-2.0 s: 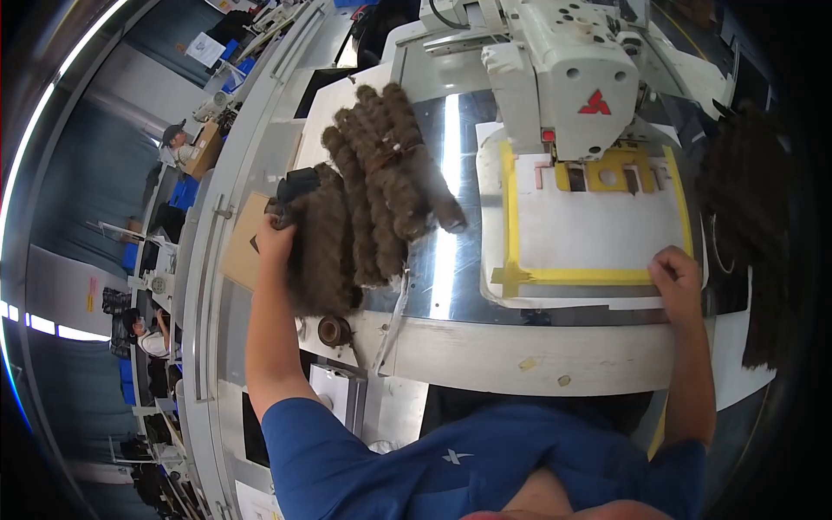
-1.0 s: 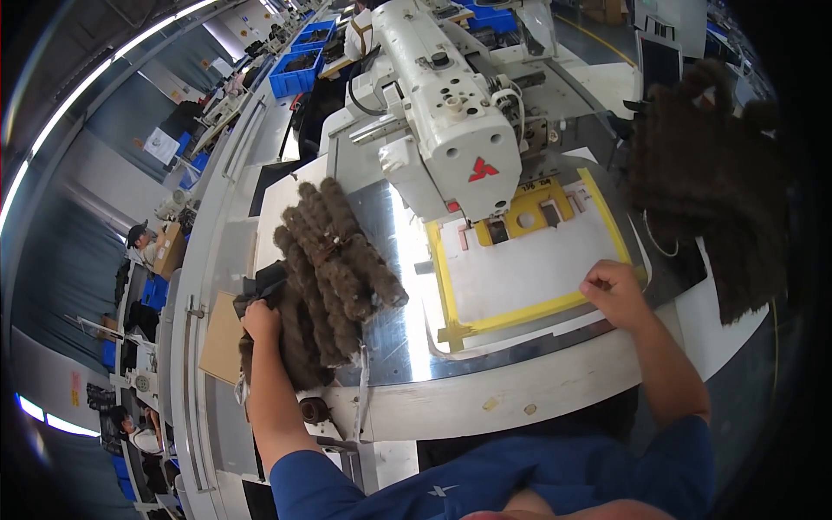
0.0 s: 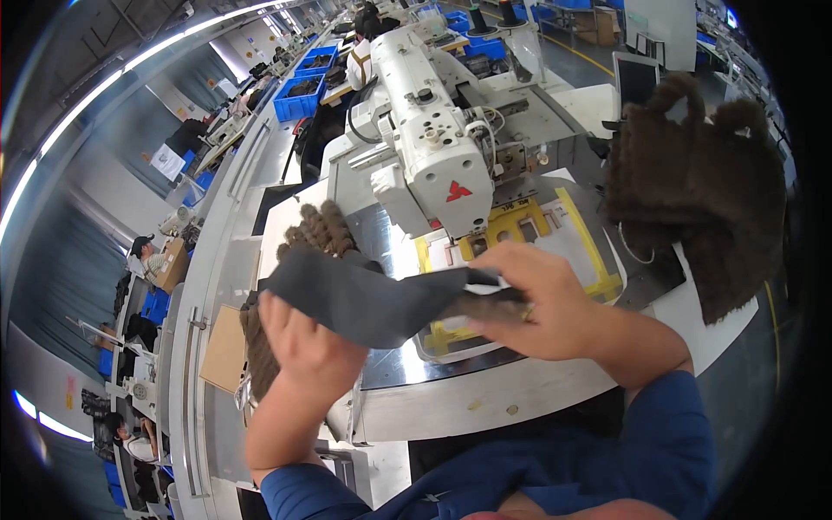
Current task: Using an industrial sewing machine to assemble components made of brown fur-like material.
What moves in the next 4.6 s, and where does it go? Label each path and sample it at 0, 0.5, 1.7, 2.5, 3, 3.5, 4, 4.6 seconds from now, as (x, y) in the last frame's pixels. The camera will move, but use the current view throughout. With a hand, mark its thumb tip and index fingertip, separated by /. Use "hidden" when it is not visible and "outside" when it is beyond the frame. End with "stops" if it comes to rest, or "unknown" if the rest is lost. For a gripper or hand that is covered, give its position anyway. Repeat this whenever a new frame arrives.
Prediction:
brown fur panel with black straps: (403, 302) (531, 308) (523, 354) (527, 313) (533, 327) (526, 305) (525, 300) (527, 297)
left hand: (358, 302)/(347, 274) (447, 327)/(433, 289) (445, 285)/(439, 273) (440, 288)/(435, 277) (467, 302)/(459, 283) (451, 267)/(449, 253) (453, 269)/(449, 252) (452, 270)/(447, 261)
right hand: (475, 331)/(472, 269) (591, 290)/(588, 265) (565, 252)/(576, 257) (569, 255)/(572, 249) (567, 274)/(568, 261) (550, 240)/(551, 229) (559, 237)/(556, 230) (559, 233)/(551, 216)

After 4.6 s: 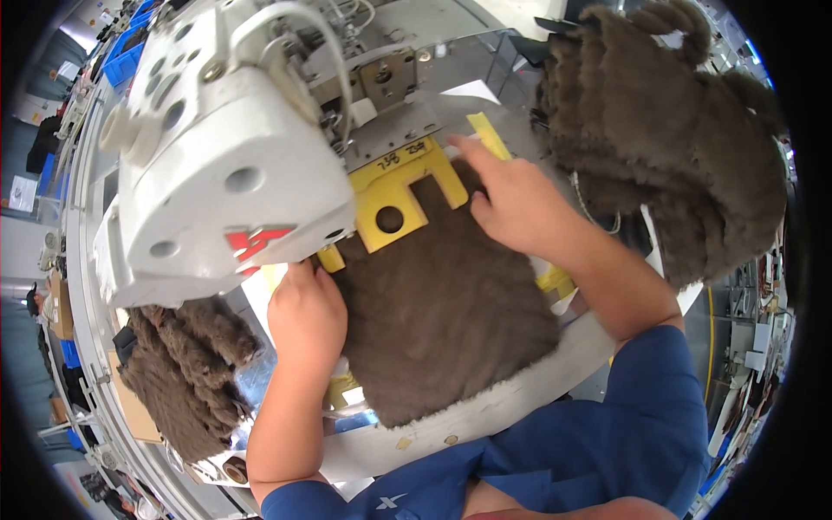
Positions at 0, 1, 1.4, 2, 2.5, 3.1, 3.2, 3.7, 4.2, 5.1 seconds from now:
brown fur panel with black straps: (445, 312) (437, 310) (435, 310) (442, 302) (429, 293) (432, 299) (444, 342) stops
long brown fur handle strip: hidden hidden hidden hidden (173, 349) (144, 360) (171, 373) (421, 290) (456, 326) (523, 302)
left hand: (317, 274)/(307, 259) (315, 275)/(310, 256) (313, 268)/(310, 256) (325, 263)/(322, 263) (141, 301)/(135, 307) (101, 353)/(103, 338) (143, 384)/(131, 345) (249, 354)/(249, 282) (384, 404)/(343, 334) (416, 358)/(422, 334)
right hand: (481, 192)/(464, 162) (480, 204)/(462, 179) (479, 202)/(462, 177) (484, 187)/(461, 166) (479, 187)/(462, 166) (466, 198)/(458, 170) (454, 267)/(440, 217) (523, 250)/(523, 237) (478, 336)/(480, 312) (451, 370)/(445, 351)

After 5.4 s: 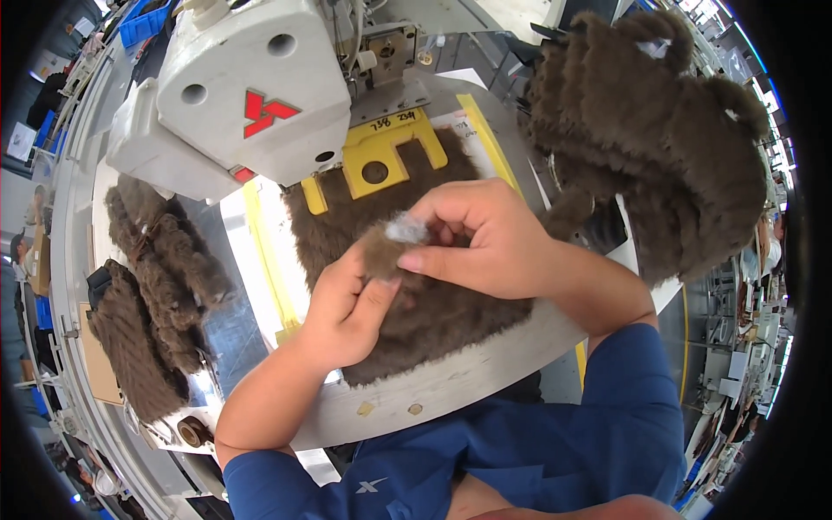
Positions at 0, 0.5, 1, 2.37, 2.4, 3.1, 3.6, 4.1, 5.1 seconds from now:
long brown fur handle strip: (487, 247) (477, 265) (481, 278) (414, 262) (413, 262) (425, 264) (422, 261) (427, 253) (422, 246)
left hand: (397, 276)/(410, 268) (400, 289)/(396, 272) (385, 286)/(385, 269) (344, 241)/(340, 209) (340, 246)/(336, 212) (331, 224)/(340, 195) (317, 224)/(335, 196) (326, 217)/(337, 197) (320, 226)/(330, 204)
right hand: (408, 269)/(404, 242) (424, 280)/(410, 259) (468, 289)/(451, 270) (358, 194)/(361, 184) (355, 191)/(357, 178) (343, 173)/(357, 166) (345, 166)/(351, 161) (379, 196)/(359, 183) (369, 198)/(358, 196)

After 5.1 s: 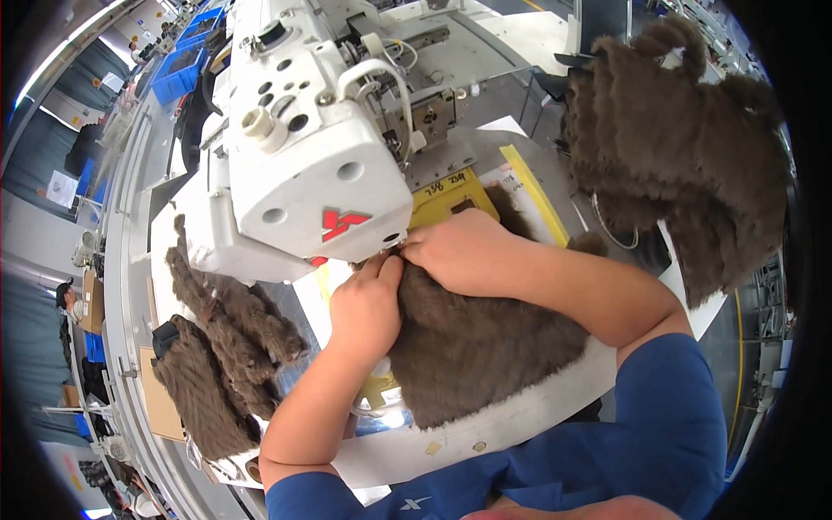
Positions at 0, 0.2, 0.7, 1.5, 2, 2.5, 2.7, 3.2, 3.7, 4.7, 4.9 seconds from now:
long brown fur handle strip: (481, 299) (478, 302) (485, 300) (491, 300) (493, 297) (487, 290) (482, 297) (466, 299) (463, 303) (467, 313) (478, 310)
left hand: (386, 287)/(394, 266) (385, 286)/(395, 262) (408, 321)/(413, 266) (439, 333)/(427, 272) (435, 313)/(419, 255) (417, 310)/(399, 252) (411, 310)/(391, 253) (399, 310)/(383, 254) (403, 317)/(385, 253) (416, 331)/(396, 262) (464, 331)/(455, 282)
right hand: (430, 259)/(418, 256) (430, 258)/(420, 253) (438, 255)/(423, 251) (438, 241)/(419, 244) (436, 212)/(417, 219) (420, 217)/(402, 216) (446, 261)/(413, 255) (437, 267)/(401, 258) (433, 278)/(405, 269) (490, 337)/(487, 317) (490, 315)/(490, 306)

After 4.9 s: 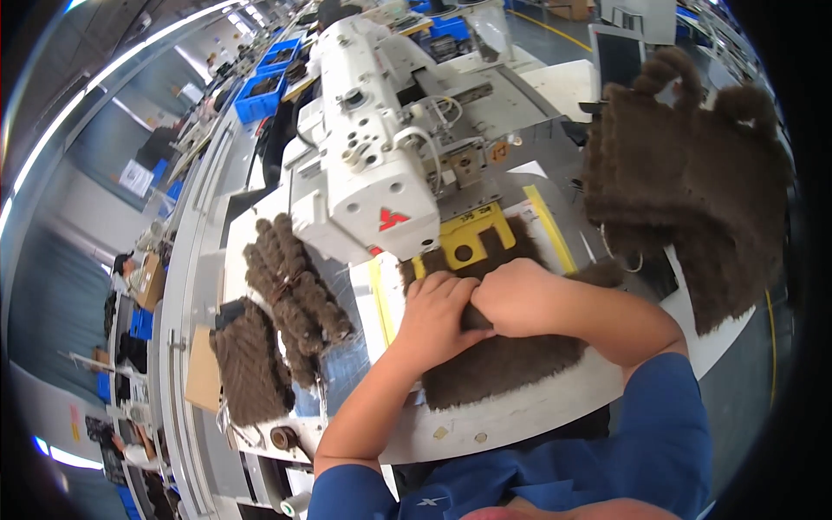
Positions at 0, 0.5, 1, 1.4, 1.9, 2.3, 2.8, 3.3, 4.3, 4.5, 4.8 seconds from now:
long brown fur handle strip: (494, 312) (447, 319) (413, 359) (341, 360) (415, 385) (438, 363) (421, 332) (396, 331) (398, 325) (399, 326) (419, 349)
left hand: (482, 329)/(477, 286) (407, 341)/(412, 312) (448, 394)/(450, 364) (327, 416)/(303, 389) (458, 418)/(424, 425) (443, 370)/(446, 333) (437, 351)/(406, 346) (467, 326)/(452, 309) (460, 334)/(443, 319) (465, 332)/(450, 318) (452, 304)/(450, 272)
right hand: (504, 317)/(505, 311) (541, 295)/(542, 293) (510, 357)/(501, 343) (472, 379)/(475, 350) (420, 401)/(449, 411) (463, 376)/(479, 361) (495, 305)/(507, 293) (468, 324)/(451, 283) (457, 332)/(452, 304) (463, 317)/(457, 293) (468, 265)/(468, 263)

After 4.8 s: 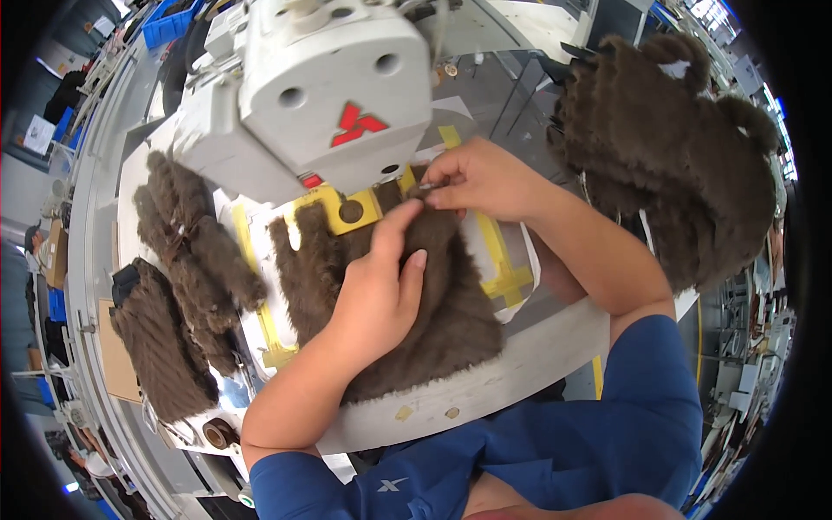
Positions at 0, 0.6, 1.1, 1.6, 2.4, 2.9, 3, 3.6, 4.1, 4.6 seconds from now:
long brown fur handle strip: (370, 318) (383, 323) (369, 321) (370, 330) (374, 320) (377, 318) (377, 319) (390, 316) (385, 313) (388, 298)
left hand: (414, 257)/(411, 214) (390, 243)/(394, 225) (378, 230)/(387, 218) (375, 229)/(380, 222) (375, 226)/(384, 210) (380, 229)/(386, 214) (376, 231)/(384, 216) (390, 264)/(401, 229) (402, 267)/(409, 236) (397, 258)/(404, 224)
right hand: (431, 203)/(428, 200) (394, 191)/(412, 171) (391, 183)/(403, 168) (395, 176)/(402, 166) (430, 203)/(407, 203) (429, 203)/(409, 201) (429, 202)/(409, 200) (433, 192)/(404, 190) (435, 184)/(406, 185) (440, 172)/(423, 172)

